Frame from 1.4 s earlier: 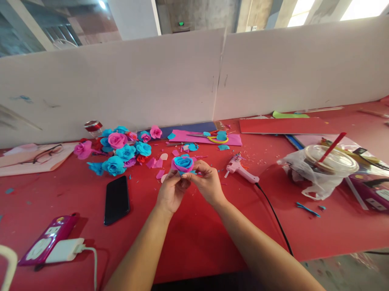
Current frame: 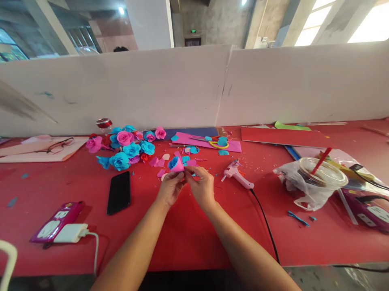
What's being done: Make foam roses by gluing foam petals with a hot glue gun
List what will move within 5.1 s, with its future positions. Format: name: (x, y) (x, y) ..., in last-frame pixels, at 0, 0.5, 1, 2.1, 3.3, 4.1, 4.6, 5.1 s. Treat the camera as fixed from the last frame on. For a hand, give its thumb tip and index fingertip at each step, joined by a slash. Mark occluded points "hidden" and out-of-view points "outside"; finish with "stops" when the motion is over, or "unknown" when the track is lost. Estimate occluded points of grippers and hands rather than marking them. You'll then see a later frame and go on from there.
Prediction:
blue and pink foam rose: (176, 165) (174, 168) (174, 169) (180, 158) (179, 169) (178, 168) (156, 156) (175, 157)
left hand: (184, 174)/(184, 171) (183, 173)/(180, 169) (173, 170)/(170, 172) (181, 169)/(181, 170) (186, 174)/(188, 171) (184, 172)/(185, 171) (167, 163)/(167, 168) (178, 168)/(180, 171)

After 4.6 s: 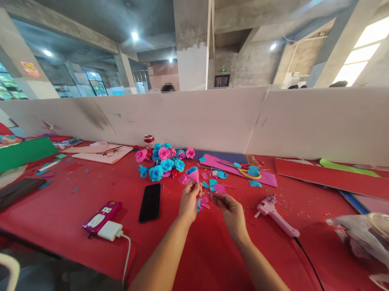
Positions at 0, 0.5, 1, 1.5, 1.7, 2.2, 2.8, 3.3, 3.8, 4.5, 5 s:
blue and pink foam rose: (192, 175) (209, 179) (202, 175) (196, 176) (203, 177) (212, 193) (221, 193) (202, 178) (186, 173) (185, 172) (186, 179)
left hand: (202, 183)/(200, 188) (212, 191)/(212, 194) (205, 185)/(209, 188) (202, 184)/(205, 190) (205, 185)/(207, 191) (216, 198)/(215, 201) (217, 200)/(218, 197) (207, 188)/(205, 189) (189, 183)/(188, 185) (185, 183)/(186, 183) (184, 189)/(187, 189)
right hand: (215, 199)/(213, 197) (217, 198)/(221, 194) (220, 196)/(217, 196) (220, 196)/(216, 203) (221, 197)/(217, 197) (215, 200)/(215, 193) (221, 197)/(219, 201) (223, 193)/(221, 203) (280, 216)/(273, 211) (274, 231)/(264, 210) (278, 228)/(272, 216)

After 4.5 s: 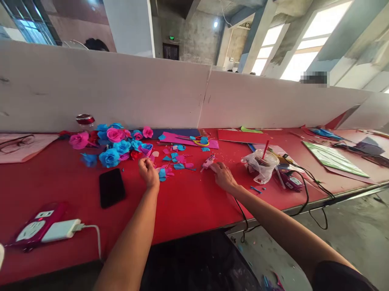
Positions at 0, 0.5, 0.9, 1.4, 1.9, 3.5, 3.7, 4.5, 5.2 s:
blue and pink foam rose: (146, 150) (148, 157) (139, 157) (140, 156) (150, 154) (134, 155) (140, 156) (164, 161) (156, 151)
left hand: (148, 160)/(149, 160) (149, 165)/(151, 165) (138, 165)/(140, 165) (142, 163)/(143, 164) (151, 160)/(151, 163) (143, 159)/(148, 164) unknown
right hand: (217, 175)/(211, 165) (219, 173)/(216, 167) (220, 175)/(217, 168) (219, 174)/(217, 168) (190, 166)/(186, 168) (162, 148)/(163, 147) (176, 150)/(173, 149) (219, 175)/(215, 166) (192, 159)/(189, 160)

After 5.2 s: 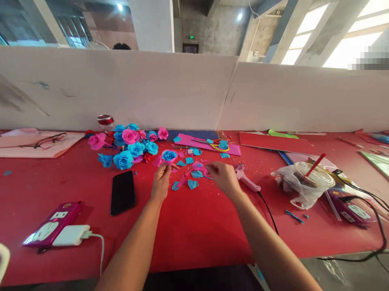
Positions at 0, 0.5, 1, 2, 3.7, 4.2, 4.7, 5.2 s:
blue and pink foam rose: (169, 157) (182, 160) (182, 161) (174, 171) (178, 175) (178, 172) (176, 166) (162, 158)
left hand: (171, 165)/(175, 168) (184, 171)/(185, 174) (186, 172)/(186, 177) (182, 176)/(181, 173) (182, 177)/(180, 177) (179, 173)/(179, 176) (180, 172)/(180, 171) (170, 166)/(169, 166)
right hand: (210, 169)/(206, 169) (184, 172)/(182, 170) (185, 170)/(182, 170) (183, 176)/(182, 179) (186, 176)/(188, 174) (188, 174)/(190, 170) (186, 172)/(185, 177) (200, 169)/(194, 169)

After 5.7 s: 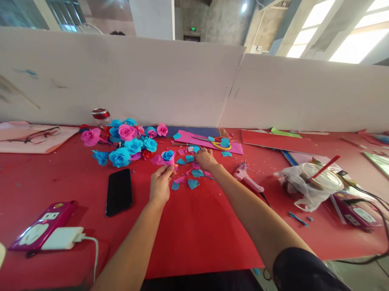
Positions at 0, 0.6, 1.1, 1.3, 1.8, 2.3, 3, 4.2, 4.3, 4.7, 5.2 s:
blue and pink foam rose: (168, 158) (168, 158) (165, 157) (168, 159) (168, 158) (171, 158) (173, 159) (176, 160) (179, 161) stops
left hand: (175, 166)/(174, 166) (176, 167)/(175, 167) (172, 165)/(171, 165) (174, 166)/(174, 166) (174, 167)/(173, 168) (177, 167)/(174, 169) (180, 169)/(178, 172) (180, 169)/(179, 173) (180, 170)/(181, 173) (181, 170)/(182, 172) (177, 168)/(176, 175)
right hand: (199, 159)/(195, 162) (186, 170)/(181, 170) (193, 167)/(186, 160) (185, 172)/(179, 172) (190, 166)/(183, 164) (186, 169)/(182, 169) (188, 170)/(184, 172) (185, 171)/(182, 173) (186, 171)/(183, 174) (186, 171)/(186, 176) (182, 173)/(181, 176)

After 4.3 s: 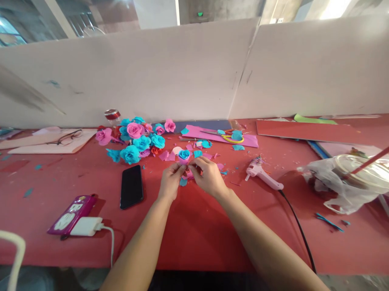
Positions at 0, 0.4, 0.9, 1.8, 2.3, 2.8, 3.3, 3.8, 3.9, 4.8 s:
blue and pink foam rose: (184, 157) (188, 157) (185, 157) (186, 159) (193, 169) (204, 183) (193, 163) (186, 159) (187, 159) (181, 161)
left hand: (186, 165)/(187, 169) (187, 166)/(188, 168) (183, 164)/(182, 171) (182, 165)/(179, 172) (187, 175)/(184, 181) (197, 182)/(191, 189) (188, 170)/(184, 177) (183, 165)/(179, 175) (183, 165)/(179, 175) (181, 167)/(178, 173)
right hand: (192, 166)/(189, 169) (192, 167)/(192, 172) (188, 169)/(187, 172) (194, 170)/(192, 174) (196, 169)/(193, 174) (204, 170)/(203, 177) (190, 170)/(190, 175) (187, 170)/(183, 171) stops

